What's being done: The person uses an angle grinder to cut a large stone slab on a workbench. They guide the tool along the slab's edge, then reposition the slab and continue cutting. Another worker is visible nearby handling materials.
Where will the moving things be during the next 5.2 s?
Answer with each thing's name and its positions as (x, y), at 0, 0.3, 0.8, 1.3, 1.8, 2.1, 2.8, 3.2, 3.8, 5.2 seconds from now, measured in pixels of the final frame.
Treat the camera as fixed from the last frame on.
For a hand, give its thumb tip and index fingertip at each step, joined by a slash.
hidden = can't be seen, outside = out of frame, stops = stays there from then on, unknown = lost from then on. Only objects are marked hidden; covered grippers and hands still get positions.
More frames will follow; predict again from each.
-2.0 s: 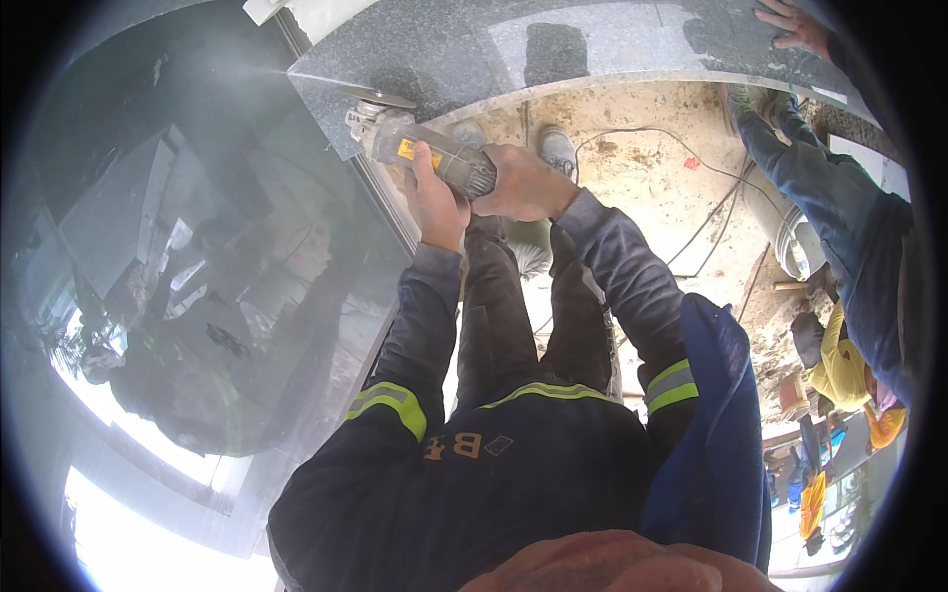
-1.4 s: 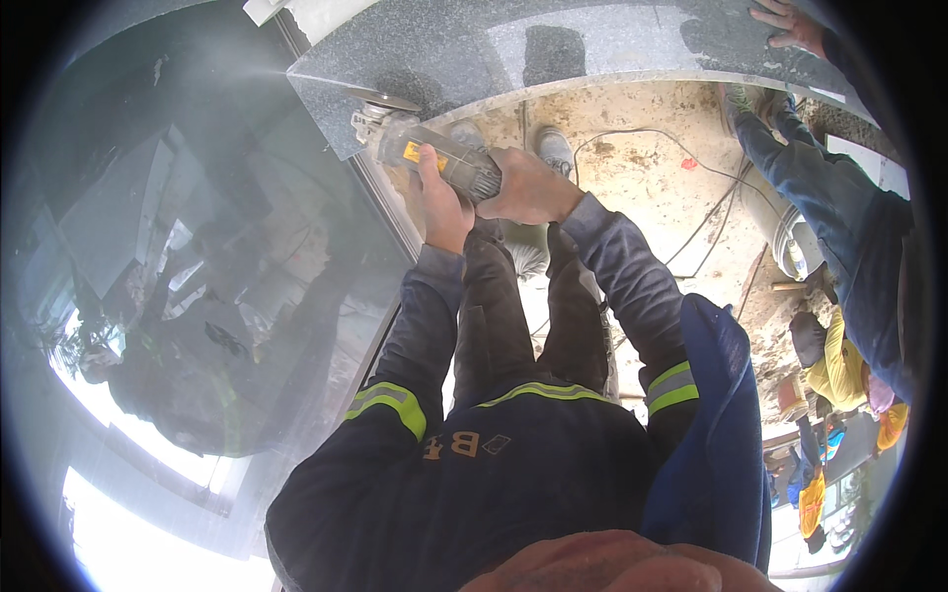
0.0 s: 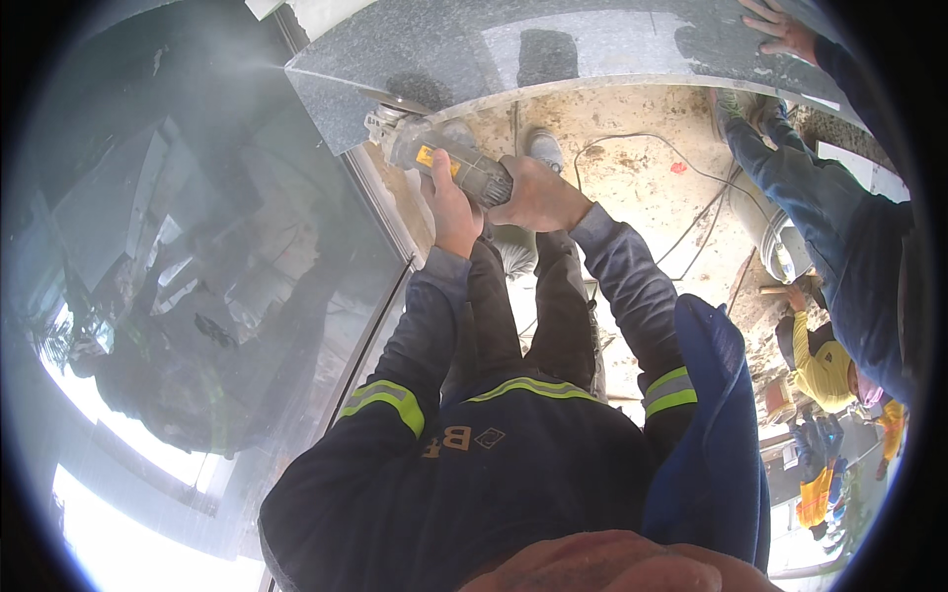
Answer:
angle grinder: (436, 155) (436, 155) (440, 154) (382, 187) (282, 153) (284, 137) (279, 121) (278, 114) (280, 113) (288, 113)
left hand: (433, 152)/(440, 141) (432, 153)/(444, 144) (442, 151)/(448, 143) (383, 186)/(402, 173) (285, 154)/(305, 143) (266, 143)/(296, 124) (261, 123)/(294, 107) (260, 116)/(294, 102) (264, 114)/(299, 102) (269, 117)/(306, 102)
right hand: (495, 215)/(503, 184) (495, 216)/(504, 187) (491, 219)/(512, 190) (423, 268)/(441, 209) (317, 209)/(329, 161) (306, 186)/(317, 138) (292, 164)/(310, 127) (290, 157)/(306, 122) (292, 159)/(309, 125) (302, 166)/(321, 129)

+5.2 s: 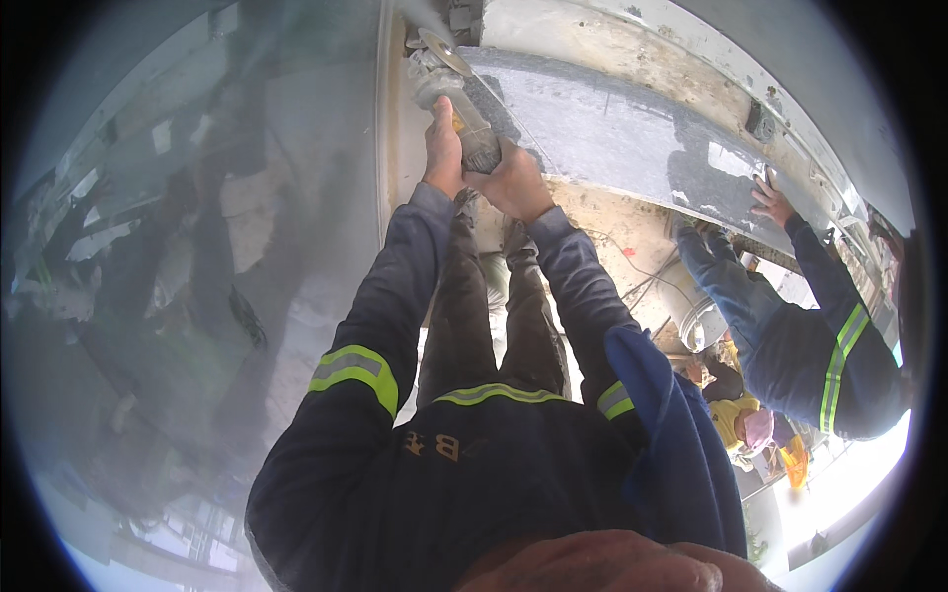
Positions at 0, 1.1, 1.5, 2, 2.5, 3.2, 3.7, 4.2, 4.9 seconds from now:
angle grinder: (462, 112) (480, 125) (481, 125) (486, 123) (492, 129) (499, 141) (500, 130) (511, 145) (516, 150)
left hand: (435, 100)/(468, 109) (456, 114)/(484, 121) (456, 112)/(479, 115) (461, 111)/(485, 114) (467, 114)/(486, 114) (472, 126)/(495, 128) (475, 115)/(495, 116) (486, 133)/(507, 134) (490, 134)/(505, 136)
right hand: (468, 178)/(491, 150) (489, 192)/(507, 166) (490, 191)/(509, 162) (494, 188)/(512, 164) (499, 194)/(517, 167) (508, 209)/(526, 181) (506, 196)/(522, 170) (518, 213)/(534, 186) (521, 217)/(537, 187)

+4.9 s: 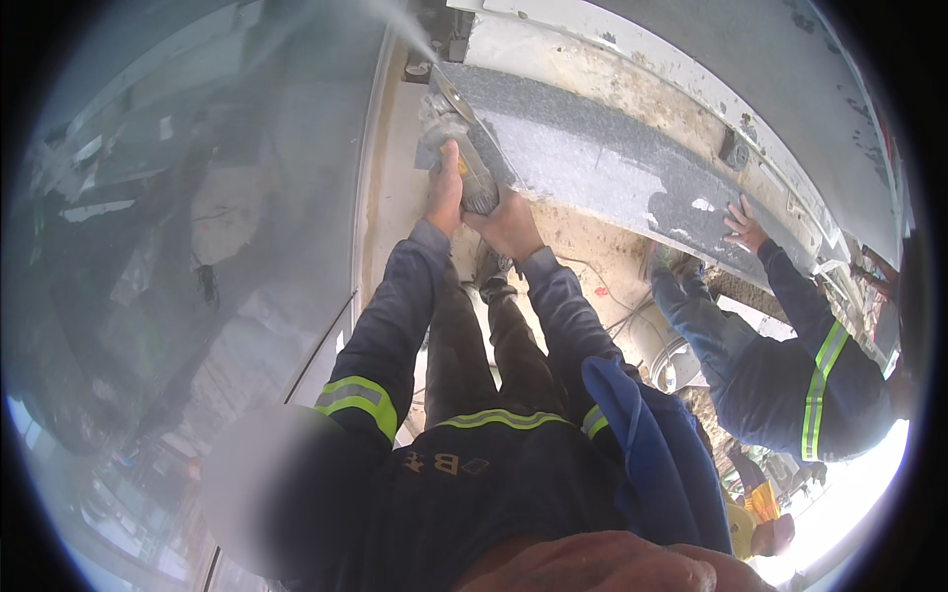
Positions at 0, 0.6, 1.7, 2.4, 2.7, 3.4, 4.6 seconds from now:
angle grinder: (468, 157) (467, 155) (471, 162) (475, 166) (474, 170) (484, 175) (488, 177)
left hand: (445, 141)/(463, 148) (447, 138)/(465, 145) (452, 147)/(470, 155) (455, 151)/(473, 159) (454, 152)/(472, 159) (464, 159)/(481, 167) (468, 160)/(485, 167)
right hand: (466, 216)/(486, 192) (466, 211)/(486, 186) (473, 220)/(490, 199) (476, 224)/(491, 202) (478, 227)/(493, 205) (486, 235)/(500, 211) (492, 235)/(506, 215)

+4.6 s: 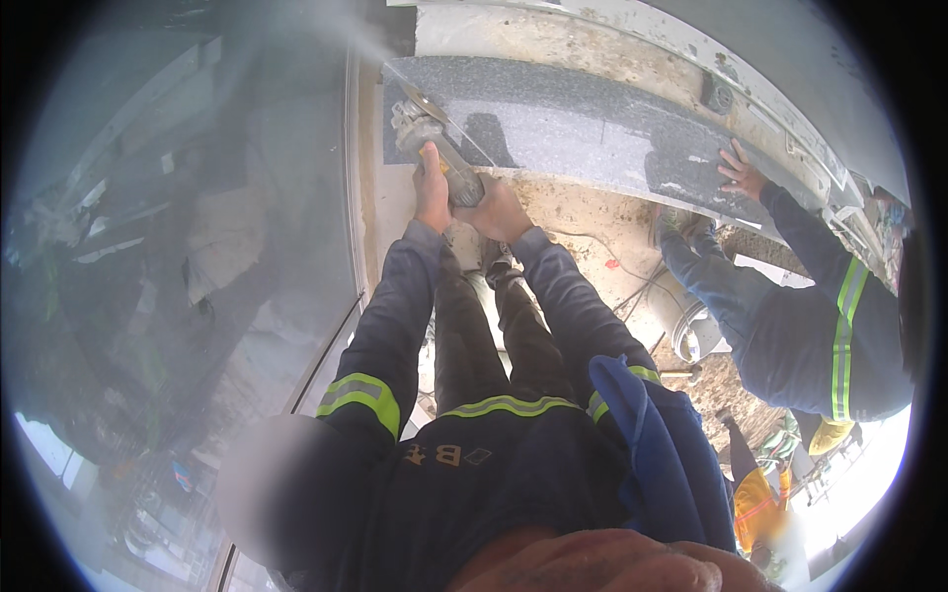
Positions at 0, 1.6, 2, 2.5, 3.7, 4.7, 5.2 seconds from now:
angle grinder: (446, 157) (461, 178) (458, 168) (462, 168) (470, 181) stops
left hand: (423, 144)/(445, 149) (441, 166)/(464, 171) (439, 159)/(457, 164) (441, 160)/(459, 165) (452, 174)/(467, 177) stops
right hand: (455, 211)/(469, 190) (471, 234)/(485, 211) (468, 226)/(485, 202) (473, 226)/(487, 203) (484, 238)/(499, 213) (491, 243)/(505, 217) (492, 241)/(506, 216)

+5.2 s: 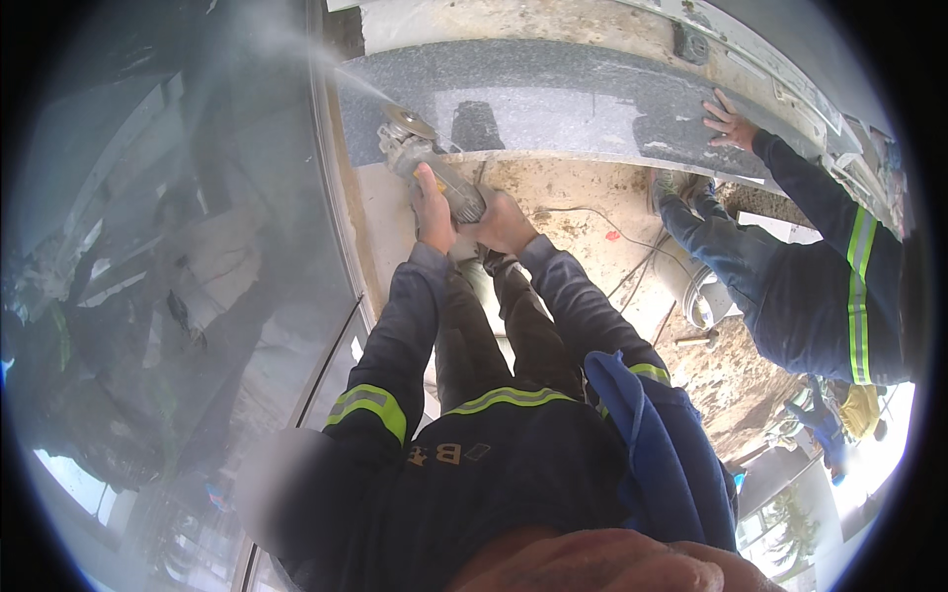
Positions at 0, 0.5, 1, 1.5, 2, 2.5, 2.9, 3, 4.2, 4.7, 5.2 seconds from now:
angle grinder: (436, 173) (445, 179) (442, 178) (436, 179) (438, 182) (431, 178) (440, 187) (440, 187) (443, 184) (440, 179) (448, 190)
left hand: (417, 167)/(435, 170) (422, 174)/(444, 174) (424, 178)/(440, 179) (383, 185)/(410, 178) (331, 111)/(339, 125) stops
right hand: (458, 228)/(471, 201) (467, 233)/(478, 204) (466, 231)/(482, 204) (466, 231)/(481, 200) (470, 233)/(483, 208) (466, 227)/(478, 201) (475, 241)/(488, 210) (475, 241)/(488, 210) (476, 234)/(489, 208) (472, 229)/(486, 205) (482, 239)/(494, 215)

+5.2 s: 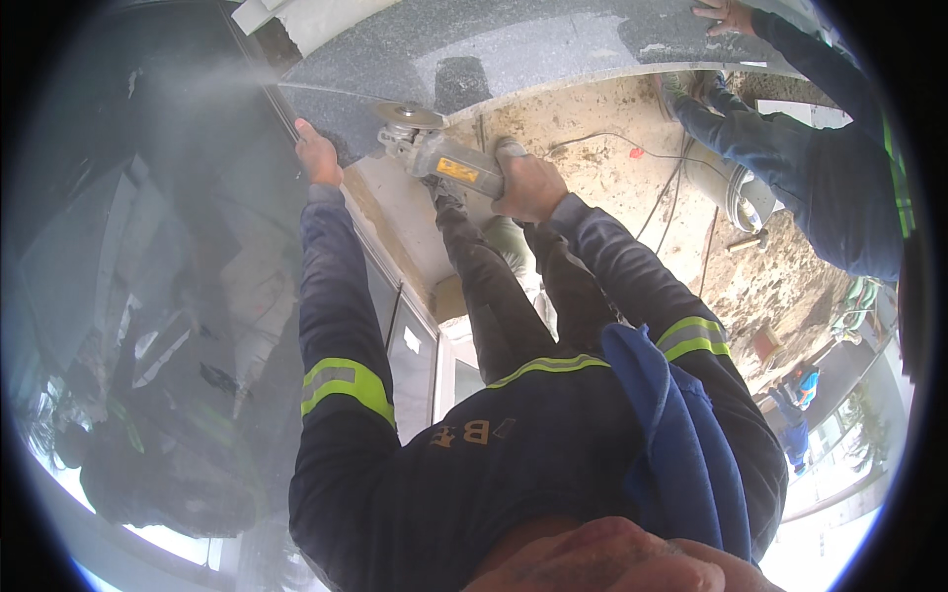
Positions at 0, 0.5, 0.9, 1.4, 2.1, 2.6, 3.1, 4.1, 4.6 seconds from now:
angle grinder: (447, 160) (444, 157) (452, 161) (454, 163) (464, 169) (464, 168) (468, 171) (447, 157) (471, 143)
right hand: (499, 200)/(505, 170) (495, 197)/(499, 167) (504, 201)/(507, 171) (508, 203)/(511, 172) (517, 210)/(523, 179) (517, 206)/(521, 176) (520, 208)/(524, 178) (502, 199)/(505, 166) (515, 202)/(525, 166)

